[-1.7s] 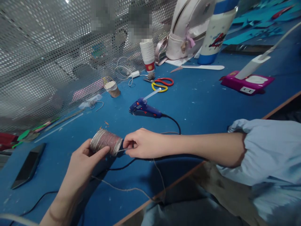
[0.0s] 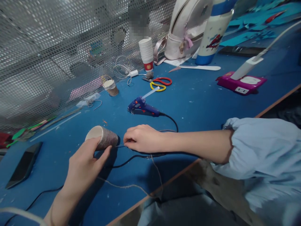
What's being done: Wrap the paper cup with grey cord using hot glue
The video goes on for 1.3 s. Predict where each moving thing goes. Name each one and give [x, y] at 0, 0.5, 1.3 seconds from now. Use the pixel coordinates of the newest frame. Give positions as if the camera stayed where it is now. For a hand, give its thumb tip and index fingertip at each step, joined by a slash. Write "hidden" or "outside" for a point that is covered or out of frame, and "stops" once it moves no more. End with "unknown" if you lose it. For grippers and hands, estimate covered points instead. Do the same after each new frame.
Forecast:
grey cord: [158, 171] [158, 170] [153, 155]
left hand: [108, 145]/[106, 141] [105, 141]/[98, 141] [100, 139]/[97, 140]
right hand: [127, 143]/[126, 146] [124, 144]/[125, 148] [167, 95]/[166, 96]

